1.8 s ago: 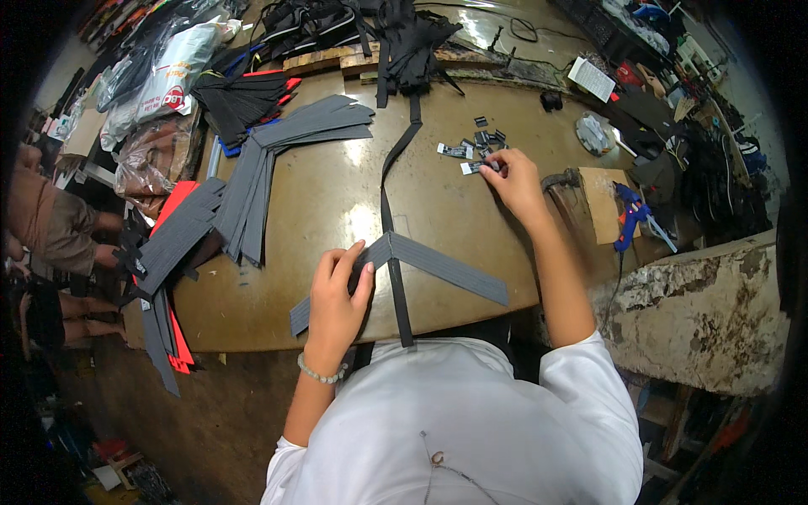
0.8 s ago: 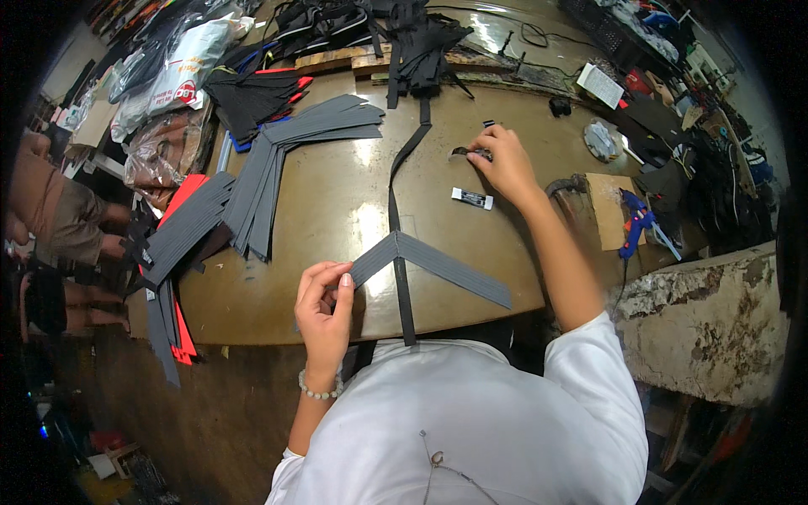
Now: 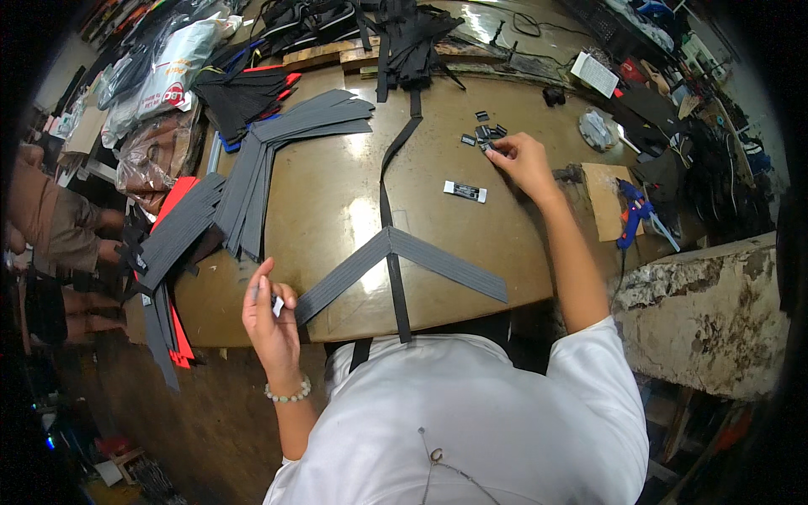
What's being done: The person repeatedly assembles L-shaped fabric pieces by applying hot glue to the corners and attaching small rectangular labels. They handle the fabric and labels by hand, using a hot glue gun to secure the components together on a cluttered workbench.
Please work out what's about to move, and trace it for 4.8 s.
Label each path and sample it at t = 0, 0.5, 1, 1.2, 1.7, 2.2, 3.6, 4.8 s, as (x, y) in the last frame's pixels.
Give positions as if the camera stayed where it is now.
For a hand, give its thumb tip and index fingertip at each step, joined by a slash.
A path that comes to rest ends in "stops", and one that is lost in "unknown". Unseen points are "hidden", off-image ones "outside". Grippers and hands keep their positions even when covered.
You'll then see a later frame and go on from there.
claw hammer: (571, 196) (571, 196) (571, 196) (571, 196) (571, 196) (571, 196) (571, 196) (551, 184)
black webbing strap: (385, 210) (385, 210) (385, 210) (385, 210) (385, 214) (385, 214) (390, 215) (398, 199)
black and white rectangular label: (278, 306) (297, 282) (349, 268) (349, 256) (369, 254) (370, 255) (358, 270) (384, 266)
small folded black label: (486, 146) (502, 147) (383, 240) (378, 240) (381, 241) (387, 243) (386, 244) hidden
left hand: (259, 282)/(271, 256) (302, 272)/(317, 281) (375, 248)/(374, 244) (371, 242)/(366, 245) (380, 249)/(361, 247) (381, 258)/(377, 237) (368, 260)/(363, 247) (390, 269)/(384, 255)
right hand: (492, 153)/(497, 143) (502, 141)/(506, 142) (404, 257)/(401, 243) (476, 151)/(474, 137) (419, 328)/(403, 316) (411, 265)/(394, 255) (446, 229)/(435, 204) (555, 194)/(565, 183)

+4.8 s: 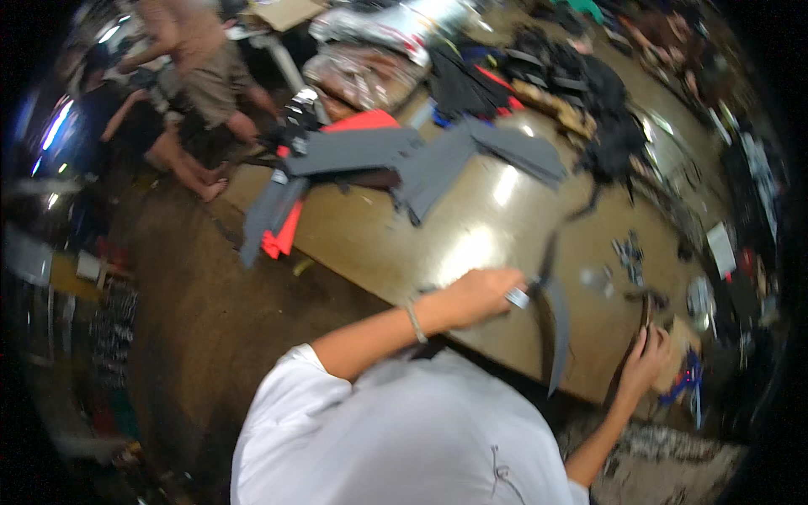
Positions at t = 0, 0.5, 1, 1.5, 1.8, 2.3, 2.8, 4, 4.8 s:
blue hot glue gun: (687, 377) (687, 377) (687, 377) (687, 377) (687, 377) (687, 377) (649, 305) (690, 368) (687, 373)
black webbing strap: (549, 256) (576, 269) (541, 267) (537, 270) (533, 263) (530, 262) (542, 263) stops
black and white rectangular label: (518, 298) (536, 280) (520, 283) (517, 295) (510, 296) (510, 286) (502, 304) (497, 292) (522, 305)
left hand: (509, 304)/(513, 290) (531, 292)/(535, 271) (519, 291)/(515, 276) (511, 294)/(526, 277) (510, 296)/(529, 276) (504, 284)/(515, 265) (495, 306)/(518, 286) (494, 288)/(511, 267) (519, 306)/(519, 290)
right hand: (646, 327)/(657, 323) (550, 293)/(551, 304) (554, 288)/(555, 248) (529, 320)/(527, 288) (520, 315)/(522, 291) (656, 388)/(654, 404) (642, 314)/(653, 304) (689, 366)/(679, 389) (545, 316)/(543, 300)

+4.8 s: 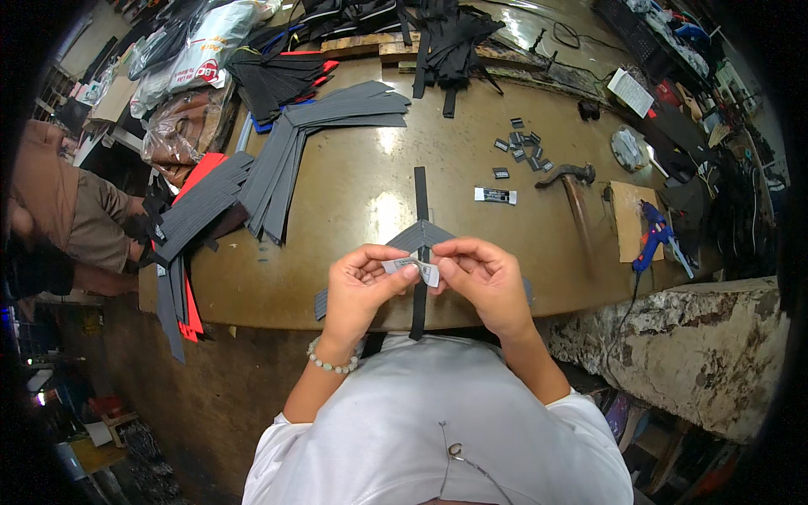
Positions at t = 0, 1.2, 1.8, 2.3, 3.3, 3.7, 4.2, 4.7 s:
black and white rectangular label: (412, 269) (445, 264) (434, 256) (428, 231) (426, 238) stops
left hand: (410, 271)/(404, 253) (433, 269)/(432, 262) (431, 264)/(423, 261) (425, 240)/(416, 246) (415, 250)/(408, 242) (418, 261)/(416, 252) (417, 248)/(407, 239) (424, 249)/(416, 235)
right hand: (440, 269)/(432, 251) (450, 274)/(445, 259) (449, 262)/(451, 261) (435, 240)/(448, 249) (432, 241)/(446, 247) (432, 240)/(447, 244) (432, 248)/(429, 230) (425, 181)/(421, 182)

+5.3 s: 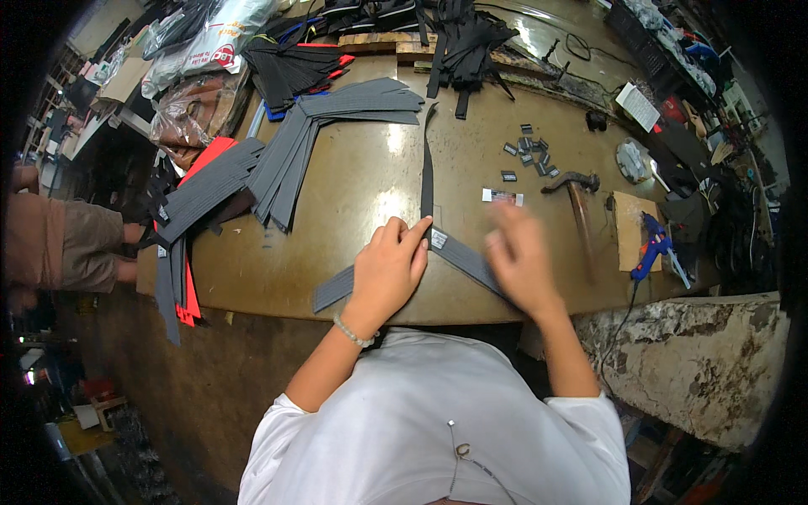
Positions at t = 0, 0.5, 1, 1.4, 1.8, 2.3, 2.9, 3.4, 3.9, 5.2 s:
blue hot glue gun: (655, 244) (655, 244) (655, 244) (655, 244) (655, 244) (655, 244) (655, 244) (655, 244) (655, 244) (485, 216)
claw hammer: (579, 213) (485, 235) (497, 210) (598, 233) (592, 229) (594, 224) (582, 234) stops
gray L-shaped fabric piece: (432, 237) (421, 236) (423, 237) (420, 237) (430, 200) (170, 228) stops
black webbing strap: (427, 202) (424, 206) (424, 206) (424, 206) (458, 176) (152, 208) hidden hidden hidden hidden
black and white rectangular label: (438, 239) (438, 239) (438, 239) (438, 239) (427, 217) hidden hidden hidden hidden hidden
black webbing strap: hidden hidden hidden hidden hidden hidden (439, 63) (413, 72) (419, 203) (396, 206)
left hand: (422, 246)/(428, 220) (374, 250)/(382, 231) (427, 244)/(406, 230) (395, 238)/(389, 216) (401, 200)/(396, 193) (157, 250)/(148, 251) (433, 84)/(425, 83) (406, 79)/(395, 81) (410, 303)/(409, 287) (411, 326)/(414, 297)
right hand: (495, 246)/(498, 216) (483, 253)/(501, 254) (503, 229)/(507, 242) (595, 238)/(608, 245) (593, 233)/(607, 242) (591, 238)/(607, 245) (505, 208)/(502, 186) (461, 202)/(465, 189) (419, 135)/(416, 135) (484, 230)/(492, 202)

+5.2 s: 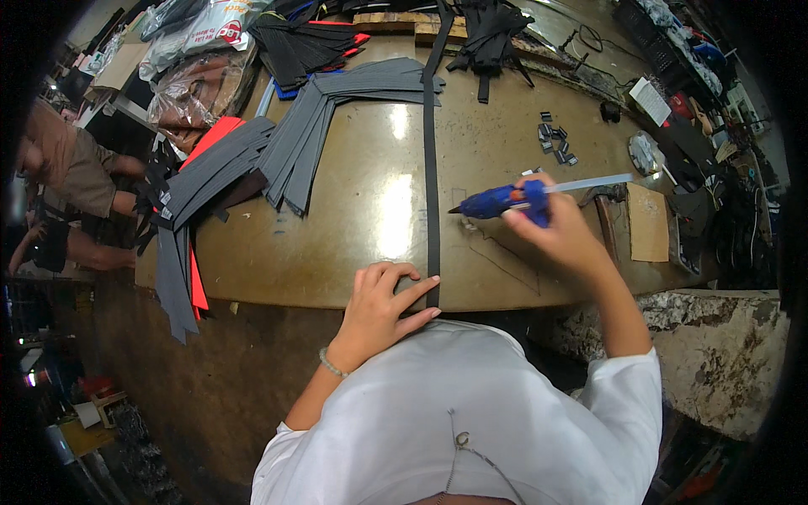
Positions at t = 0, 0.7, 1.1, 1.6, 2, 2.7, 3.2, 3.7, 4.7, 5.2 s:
blue hot glue gun: (511, 202) (475, 200) (662, 212) (663, 223) (663, 223) (663, 223) (663, 223) (663, 223) (495, 180) (489, 227)
black webbing strap: (432, 189) (432, 187) (440, 206) (440, 206) (440, 206) (431, 200) (430, 190) (442, 185) stops
gray L-shaped fabric piece: hidden hidden (310, 91) (298, 47) (452, 144) (430, 154) (431, 202) stops
left hand: (432, 313)/(437, 283) (434, 314)/(436, 281) (317, 102)/(305, 94) (295, 63)/(288, 59) (409, 165)/(411, 136) (419, 314)/(425, 298) (420, 311)/(424, 297) (421, 251)/(426, 232) (415, 221)/(413, 204) (413, 221)/(411, 204)
right hand: (511, 216)/(517, 188) (485, 211)/(486, 177) (657, 210)/(667, 214) (594, 204)/(603, 173) (468, 166)/(471, 143) (442, 165)/(443, 153) (446, 209)/(445, 193) (440, 220)/(432, 194) (484, 195)/(501, 163) (480, 245)/(494, 207)

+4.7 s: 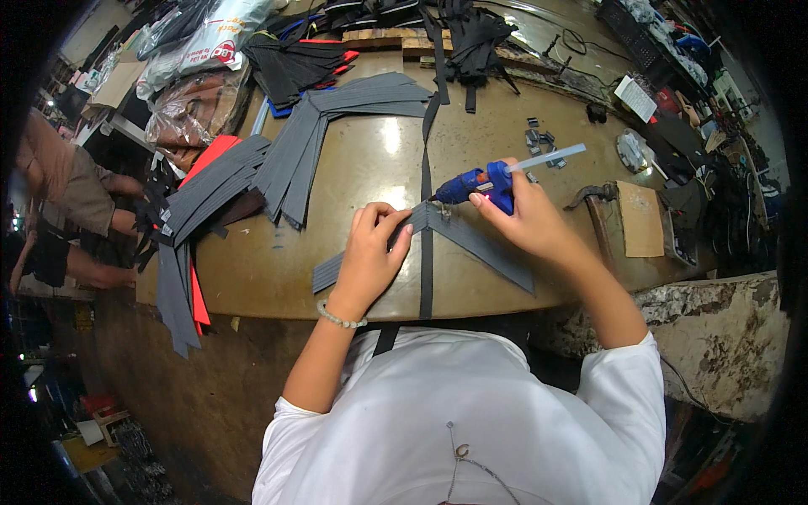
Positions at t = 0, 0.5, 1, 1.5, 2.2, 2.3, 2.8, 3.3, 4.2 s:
blue hot glue gun: (484, 186) (481, 232) (656, 223) stops
black webbing strap: (425, 183) (425, 183) (425, 183) (425, 183) (425, 183) (425, 183) (439, 204) (439, 206) (433, 199)
gray L-shaped fabric piece: (428, 215) (426, 215) (430, 229) (431, 229) (436, 237) stops
small folded black label: hidden hidden (565, 162) (549, 154) (455, 249) (448, 243) stops
left hand: (409, 232)/(407, 214) (408, 232)/(405, 215) (414, 253)/(412, 229) (416, 256)/(414, 236) (418, 263)/(417, 244) (418, 263)/(417, 245) (429, 332)/(451, 302) (425, 255)/(421, 247) (436, 247)/(428, 227)
right hand: (475, 202)/(490, 170) (474, 251)/(486, 214) (653, 236)/(652, 258) (547, 159)/(551, 157) (459, 245)/(460, 235) (453, 244)/(454, 232) (445, 241)/(445, 231) (446, 243)/(443, 226) (463, 227)/(454, 214)

